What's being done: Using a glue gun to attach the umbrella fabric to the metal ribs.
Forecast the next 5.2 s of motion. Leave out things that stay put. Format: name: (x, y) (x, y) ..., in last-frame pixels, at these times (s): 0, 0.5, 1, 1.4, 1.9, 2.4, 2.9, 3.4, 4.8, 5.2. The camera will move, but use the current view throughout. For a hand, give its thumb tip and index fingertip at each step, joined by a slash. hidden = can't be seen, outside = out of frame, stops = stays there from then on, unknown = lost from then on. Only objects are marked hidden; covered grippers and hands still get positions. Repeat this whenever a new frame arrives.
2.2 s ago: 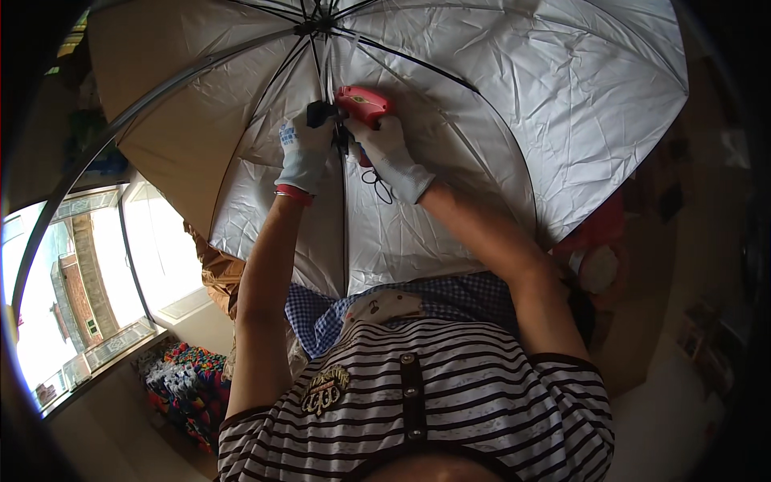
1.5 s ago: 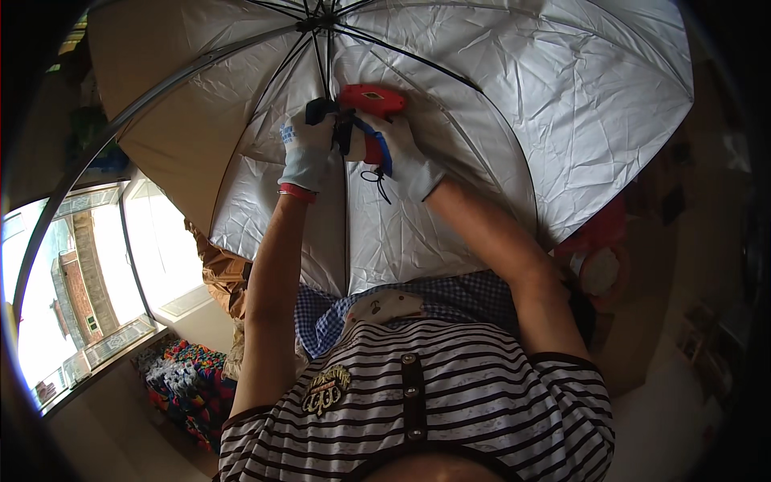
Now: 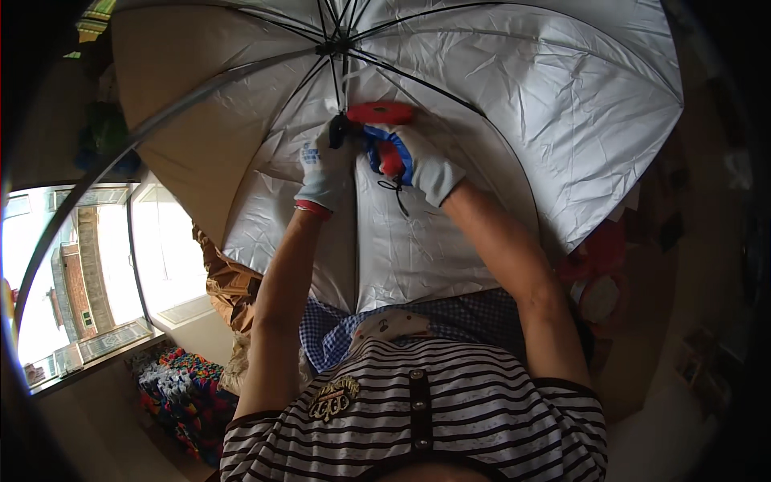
open silver umbrella: (367, 75) (362, 55) (370, 62) (364, 62) (359, 66) (364, 66) (364, 67) (365, 66) (368, 53) (374, 57)
red tagging gun with yellow label: (382, 120) (396, 106) (413, 101) (414, 98) (401, 106) (383, 110) (383, 113) (386, 110) (382, 104) (405, 98)
left hand: (349, 129)/(347, 119) (286, 97)/(265, 81) (384, 168)/(354, 142) (370, 160)/(344, 138) (361, 153)/(340, 136) (349, 122)/(344, 113) (344, 126)/(341, 120) (343, 122)/(342, 112) (289, 90)/(271, 74) (368, 158)/(348, 142)
right hand: (363, 124)/(357, 118) (389, 133)/(379, 113) (406, 108)/(404, 100) (407, 111)/(401, 108) (391, 118)/(388, 116) (369, 120)/(369, 122) (368, 124)/(369, 116) (380, 115)/(367, 111) (374, 121)/(368, 110) (398, 111)/(391, 97)

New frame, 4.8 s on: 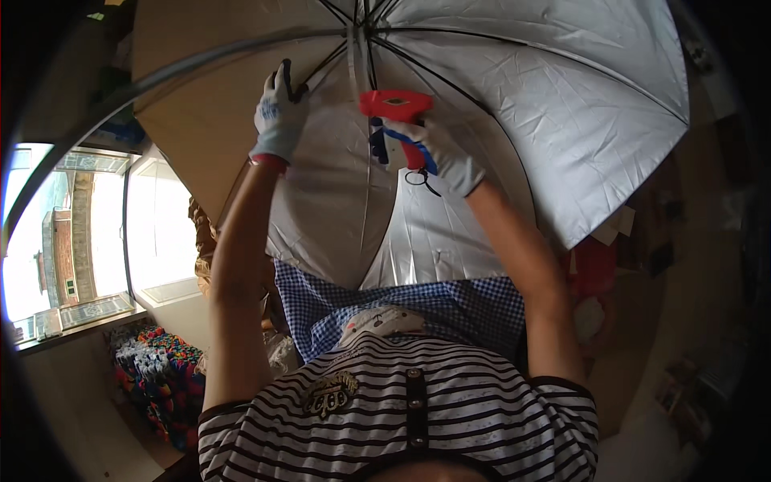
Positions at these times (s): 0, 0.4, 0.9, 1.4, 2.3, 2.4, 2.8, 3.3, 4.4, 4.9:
red tagging gun with yellow label: (399, 111) (421, 108) (403, 113) (403, 121) (403, 112) (403, 112) (400, 108) (399, 115) (405, 104) (404, 114)
left hand: (310, 83)/(295, 65) (376, 162)/(358, 144) (372, 122)/(367, 111) (367, 126)/(364, 118) (358, 125)/(360, 120) (361, 125)/(365, 119) (372, 128)/(367, 119) (313, 81)/(297, 62) (366, 116)/(367, 108) (364, 120)/(363, 113)
right hand: (389, 126)/(383, 115) (413, 120)/(408, 106) (387, 119)/(386, 129) (381, 131)/(382, 137) (396, 127)/(386, 107) (386, 134)/(383, 110) (386, 115)/(378, 113) (386, 133)/(382, 120) (389, 110)/(390, 124) (390, 121)/(390, 127)

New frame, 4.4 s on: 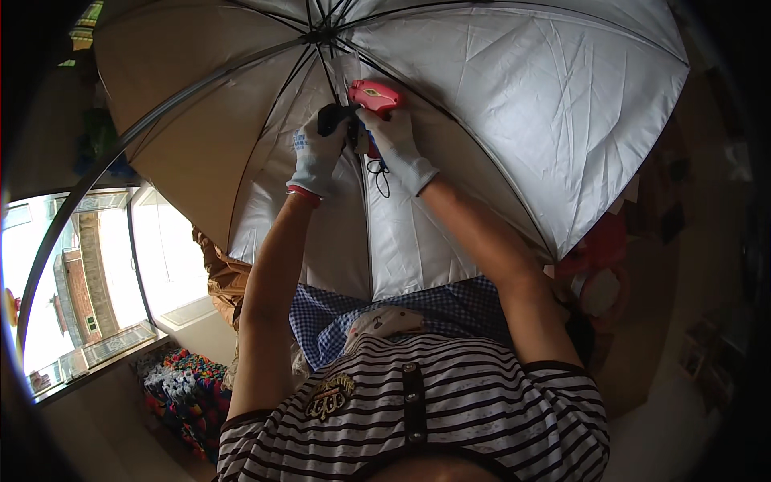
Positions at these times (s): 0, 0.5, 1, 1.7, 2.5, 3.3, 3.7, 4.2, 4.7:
open silver umbrella: (355, 64) (352, 68) (352, 70) (353, 71) (349, 70) (335, 72) (332, 73) (343, 67) (342, 62)
red tagging gun with yellow label: (377, 100) (378, 110) (379, 110) (374, 115) (380, 104) (375, 102) (374, 101) (376, 102) (368, 115)
left hand: (341, 118)/(342, 110) (341, 122)/(339, 115) (342, 123)/(339, 117) (341, 123)/(338, 117) (336, 123)/(339, 114) (332, 123)/(338, 113) (334, 120)/(340, 113) (342, 122)/(345, 115) (256, 102)/(250, 87)
right hand: (362, 109)/(366, 123) (364, 120)/(367, 126) (361, 122)/(365, 122) (364, 126)/(371, 136) (370, 138)/(361, 109) (366, 110)/(361, 102) (362, 113)/(356, 97) (372, 130)/(365, 109) (364, 121)/(352, 118)

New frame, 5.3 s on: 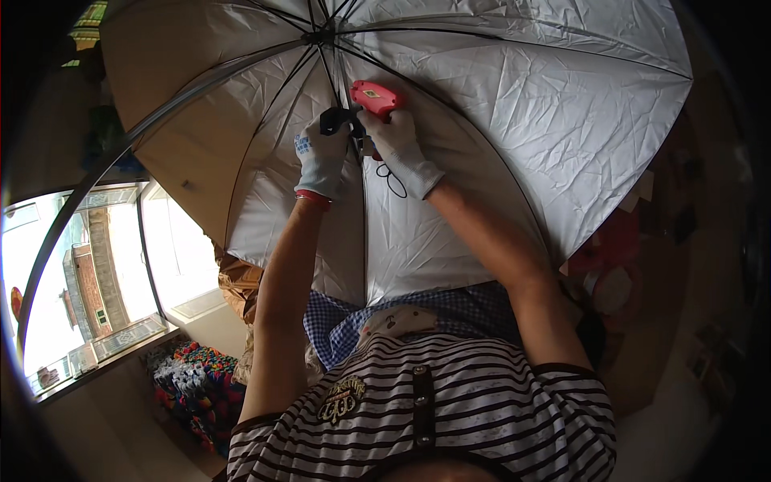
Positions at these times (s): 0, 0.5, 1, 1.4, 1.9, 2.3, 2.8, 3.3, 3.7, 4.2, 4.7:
open silver umbrella: (352, 66) (355, 70) (354, 71) (356, 72) (355, 73) (355, 71) (352, 71) (350, 71) (353, 68) (346, 45) (366, 68)
red tagging gun with yellow label: (377, 101) (376, 116) (375, 117) (376, 117) (374, 118) (382, 110) (382, 109) (380, 108) (373, 104) (350, 145) (427, 112)
left hand: (346, 120)/(344, 114) (343, 122)/(341, 119) (341, 122)/(341, 118) (342, 122)/(341, 117) (341, 121)/(339, 114) (342, 121)/(342, 115) (339, 120)/(343, 114) (338, 120)/(342, 116) (344, 123)/(344, 116) (265, 98)/(261, 88) (370, 153)/(354, 136)
right hand: (363, 113)/(368, 123) (360, 129)/(363, 143) (362, 124)/(366, 133) (365, 130)/(367, 131) (363, 122)/(368, 129) (372, 112)/(364, 112) (372, 133)/(360, 116) (372, 113)/(360, 115) (360, 115)/(350, 119) (347, 169)/(342, 152) (406, 124)/(408, 112)

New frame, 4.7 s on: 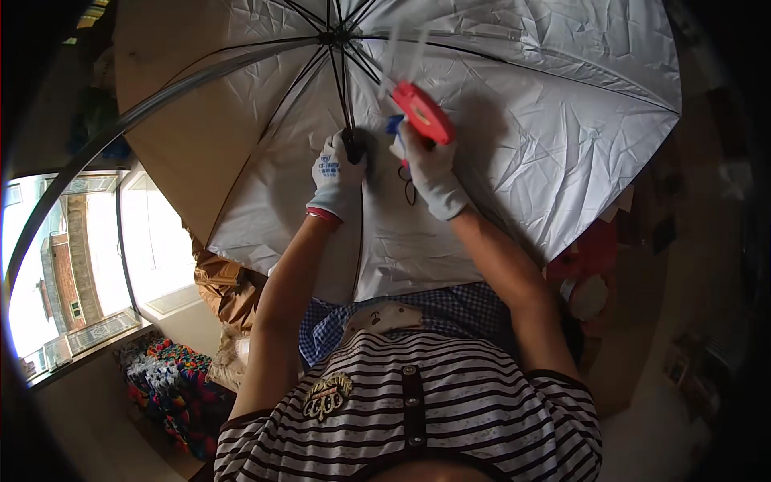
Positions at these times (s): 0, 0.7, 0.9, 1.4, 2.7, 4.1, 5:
open silver umbrella: (364, 69) (363, 69) (358, 71) (357, 73) (358, 69) (359, 75) (338, 84)
red tagging gun with yellow label: (422, 116) (387, 110) (374, 116) (376, 118) (383, 117) (595, 179) (584, 244)
left hand: (360, 153)/(345, 135) (344, 126)/(339, 120) (345, 123)/(341, 118) (340, 125)/(336, 119) (338, 123)/(338, 115) (347, 162)/(335, 145) (332, 168)/(323, 151)
right hand: (401, 125)/(404, 114) (371, 118)/(370, 126) (357, 125)/(359, 135) (360, 131)/(361, 133) (363, 149)/(361, 115) (593, 226)/(571, 180) (582, 250)/(594, 250)

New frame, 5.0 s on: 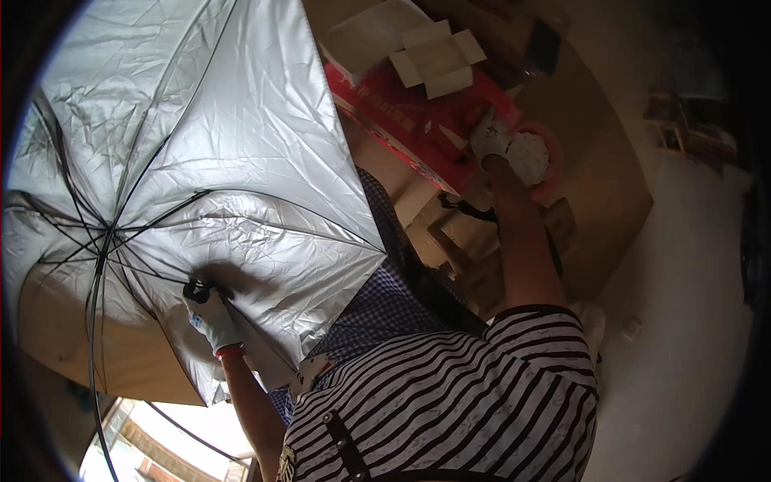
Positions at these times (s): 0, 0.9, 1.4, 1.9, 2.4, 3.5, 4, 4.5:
open silver umbrella: (157, 235) (161, 216) (178, 219) (176, 221) (171, 223) (158, 228) (152, 221) (163, 221)
red tagging gun with pale blue label: (449, 141) (416, 125) (259, 76) (226, 266) (227, 274) (228, 257) (197, 223) (214, 228)
left hand: (211, 289)/(196, 283) (218, 272)/(199, 270) (186, 257)/(185, 253) (181, 253)/(186, 253) (180, 254)/(185, 256) (173, 257)/(182, 254) (138, 280)/(129, 277) (183, 251)/(184, 253)
right hand: (479, 125)/(491, 114) (440, 131)/(439, 122) (231, 141)/(202, 118) (221, 290)/(228, 288) (227, 296)/(233, 299) (222, 279)/(222, 280) (201, 253)/(201, 241) (214, 252)/(213, 245)

